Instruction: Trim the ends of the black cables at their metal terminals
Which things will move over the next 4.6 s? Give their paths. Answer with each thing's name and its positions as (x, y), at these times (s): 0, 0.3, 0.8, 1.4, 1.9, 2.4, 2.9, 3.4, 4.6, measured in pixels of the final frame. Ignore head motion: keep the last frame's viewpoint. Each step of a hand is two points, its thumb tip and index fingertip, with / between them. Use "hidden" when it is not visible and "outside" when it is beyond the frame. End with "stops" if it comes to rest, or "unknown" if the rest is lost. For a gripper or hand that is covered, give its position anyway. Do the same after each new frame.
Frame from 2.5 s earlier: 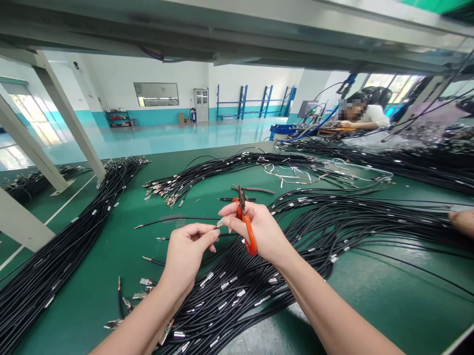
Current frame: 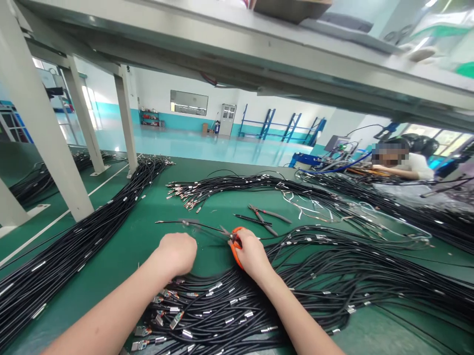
orange-handled scissors: (234, 244) (249, 240) (258, 244) (265, 244) (262, 246) (261, 244) stops
black cable with metal terminal: hidden (219, 216) (216, 233) (238, 245) (236, 245) stops
left hand: (188, 262)/(186, 256) (207, 259)/(212, 253) (222, 221)/(225, 227) (240, 244)/(238, 253) (241, 241)/(239, 247) (242, 242)/(241, 242) (243, 243)/(238, 253) (240, 240)/(238, 253) (239, 244)/(240, 248)
right hand: (233, 240)/(236, 245) (239, 229)/(240, 236) (239, 232)/(237, 234) (243, 233)/(250, 241) (242, 234)/(250, 245) (242, 234)/(250, 244) (240, 236)/(250, 248) (242, 234)/(250, 246) (239, 236)/(247, 245)

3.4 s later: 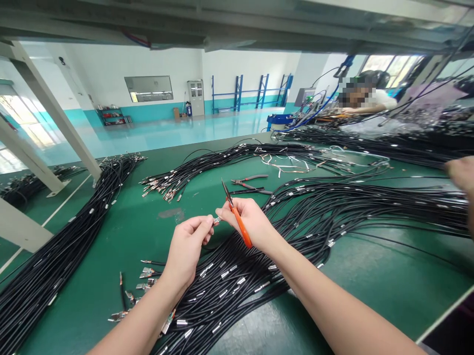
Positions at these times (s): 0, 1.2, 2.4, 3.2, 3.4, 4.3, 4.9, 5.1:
orange-handled scissors: (236, 215) (235, 215) (238, 214) (248, 223) (254, 222) (268, 229) (263, 220) (258, 228)
black cable with metal terminal: (212, 225) (211, 225) (214, 222) (214, 230) (216, 229) stops
left hand: (214, 217)/(217, 230) (216, 221)/(218, 224) (217, 221)/(218, 222) (216, 228)/(219, 231) (218, 229)/(219, 231) (218, 230)/(220, 232) stops
right hand: (216, 210)/(227, 219) (213, 213)/(224, 219) (215, 208)/(225, 218) (231, 227)/(245, 225) (240, 228)/(256, 226) (257, 234)/(266, 231) (252, 224)/(264, 225) (251, 232)/(263, 233)

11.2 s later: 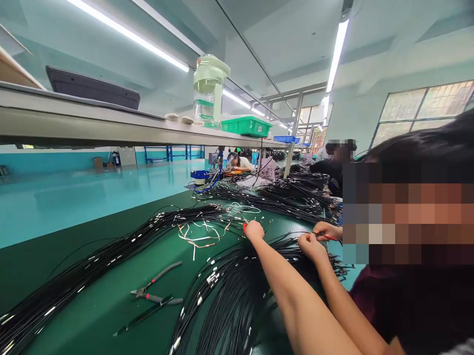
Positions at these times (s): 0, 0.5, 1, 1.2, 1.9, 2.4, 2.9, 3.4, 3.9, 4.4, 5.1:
orange-handled scissors: hidden (250, 231) (207, 241) (147, 314) (180, 300) (173, 315) (176, 312) (176, 314) (176, 314) (177, 316) (177, 318)
black cable with metal terminal: hidden hidden hidden (102, 300) (154, 336) (152, 333) (155, 333) (155, 334) (157, 330) (155, 333) (154, 335)

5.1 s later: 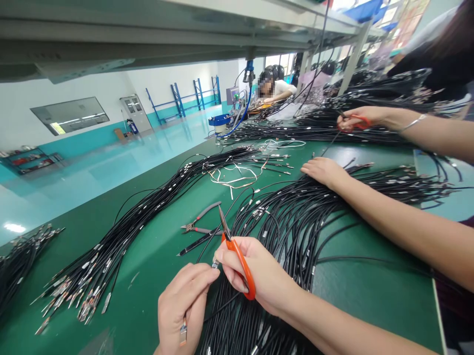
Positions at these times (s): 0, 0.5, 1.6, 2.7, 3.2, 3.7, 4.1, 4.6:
orange-handled scissors: (235, 253) (235, 255) (234, 258) (231, 267) (237, 260) (235, 255) (204, 304) hidden
black cable with metal terminal: (214, 267) (215, 268) (215, 273) (207, 278) (210, 270) (188, 289) (180, 277) (326, 172)
left hand: (207, 281)/(223, 274) (210, 283)/(227, 276) (209, 287)/(224, 279) (223, 278)/(222, 277) (215, 276)/(216, 275) (194, 255)/(198, 256) (178, 248)/(182, 245) (168, 208)/(170, 208)
right hand: (216, 255)/(222, 263) (216, 254)/(234, 270) (215, 255)/(236, 279) (203, 267)/(214, 274) (207, 256)/(219, 266) (209, 251)/(214, 253) (192, 316)/(207, 319) unknown

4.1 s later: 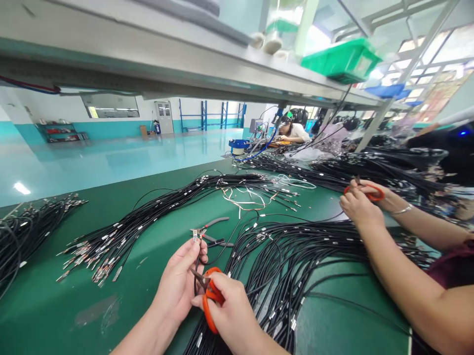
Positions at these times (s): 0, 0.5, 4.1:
orange-handled scissors: (210, 292) outside hidden
black cable with metal terminal: (196, 264) (327, 214) hidden
left hand: (201, 240)/(203, 240) (191, 208)/(192, 209) unknown
right hand: (197, 299)/(211, 303) (425, 146)/(424, 151) unknown

